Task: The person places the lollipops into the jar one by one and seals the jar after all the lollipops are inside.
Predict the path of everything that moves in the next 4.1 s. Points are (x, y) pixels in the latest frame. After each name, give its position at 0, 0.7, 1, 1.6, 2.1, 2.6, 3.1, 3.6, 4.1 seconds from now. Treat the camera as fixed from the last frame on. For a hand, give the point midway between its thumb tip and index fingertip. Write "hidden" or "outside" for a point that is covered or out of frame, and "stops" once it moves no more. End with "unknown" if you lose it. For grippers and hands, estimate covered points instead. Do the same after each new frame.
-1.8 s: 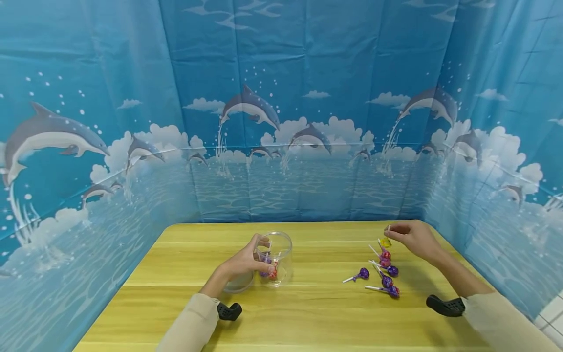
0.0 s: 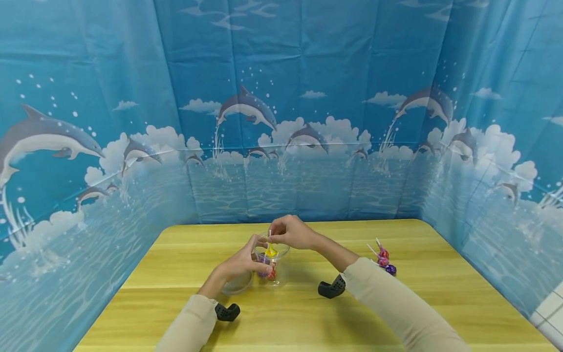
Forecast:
yellow lollipop: (271, 250) (270, 261) (280, 275) stops
right hand: (277, 240) (272, 245) (275, 241) (293, 237) (320, 233) (347, 234) (368, 245) (380, 262) (381, 260)

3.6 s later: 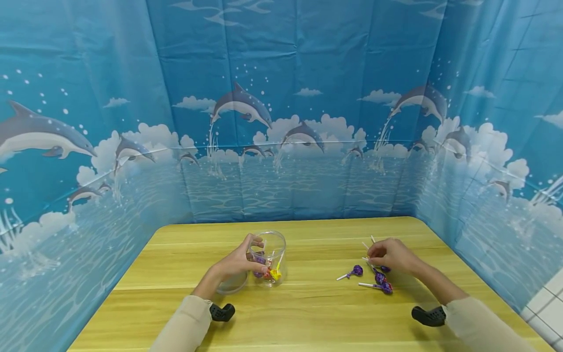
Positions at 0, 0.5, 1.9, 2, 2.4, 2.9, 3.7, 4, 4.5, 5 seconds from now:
purple lollipop: (384, 269) (384, 269) (330, 239) (327, 238) (311, 234) (280, 232) (268, 248) (267, 266) hidden hidden
right hand: (375, 260) (376, 258) (338, 227) (334, 226) (318, 222) (288, 221) (272, 236) (273, 234) (281, 234) (303, 230)

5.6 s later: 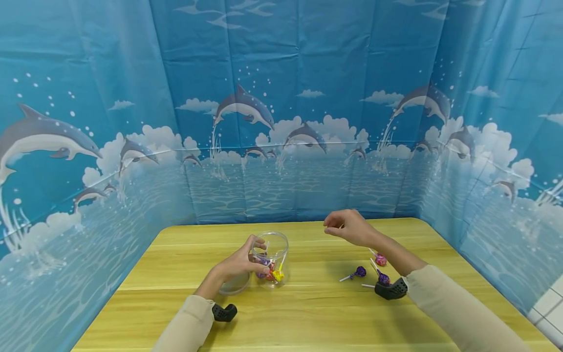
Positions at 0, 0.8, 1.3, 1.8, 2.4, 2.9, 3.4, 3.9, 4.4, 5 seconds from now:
pink lollipop: (382, 252) (382, 252) (382, 252) (382, 252) (380, 251) (377, 246) (366, 235) (345, 229) (318, 224) (285, 225)
right hand: (333, 230) (365, 227) (377, 230) (382, 236) (383, 243) (383, 234) (377, 225) (359, 221) (331, 216) (296, 215)

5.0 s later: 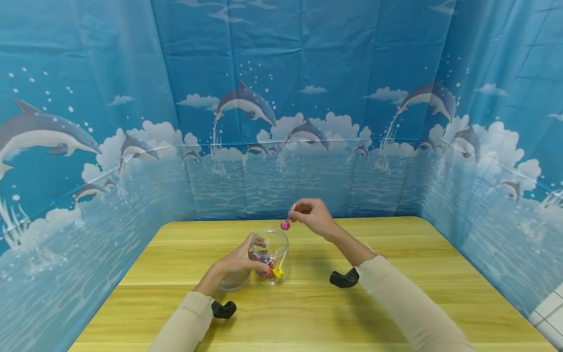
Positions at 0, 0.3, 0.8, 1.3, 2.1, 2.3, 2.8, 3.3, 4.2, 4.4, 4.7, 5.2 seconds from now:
pink lollipop: (286, 224) (274, 231) (270, 242) (272, 255) stops
pink lollipop: (381, 259) (381, 259) (381, 259) (381, 259) (381, 259) (381, 259) (381, 259) (381, 259) (381, 260) (381, 260) (375, 254) (358, 244)
right hand: (298, 214) (284, 221) (275, 233) (278, 230) (313, 225) (324, 224) (347, 224) (364, 231) (376, 246) (377, 244) (379, 240) (370, 234)

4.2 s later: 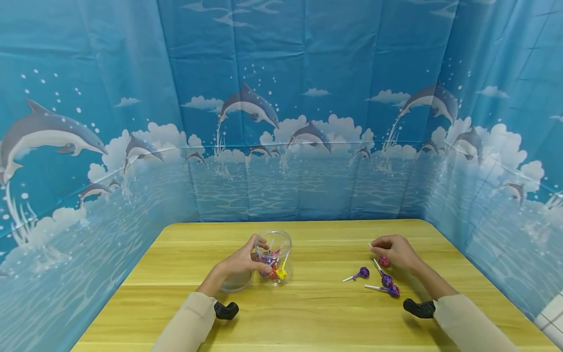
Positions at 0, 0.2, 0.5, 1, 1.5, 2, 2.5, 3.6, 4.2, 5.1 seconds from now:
pink lollipop: (384, 261) (383, 261) (378, 256) (361, 245) (340, 240) (309, 230) (280, 234) (287, 264) stops
right hand: (379, 247) (380, 246) (382, 241) (372, 235) (352, 230) (320, 219) (289, 224) (290, 231) (323, 232) (376, 253)

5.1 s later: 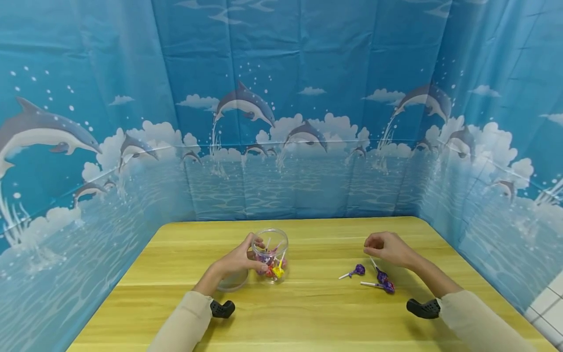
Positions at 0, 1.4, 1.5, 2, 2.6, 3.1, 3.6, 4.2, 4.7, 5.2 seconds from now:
purple lollipop: (382, 277) (344, 238) (339, 236) (315, 228) (281, 229) (270, 245) (273, 260) stops
right hand: (372, 251) (352, 225) (348, 223) (323, 215) (288, 216) (275, 233) (273, 236) (289, 230) (315, 229) (344, 245)

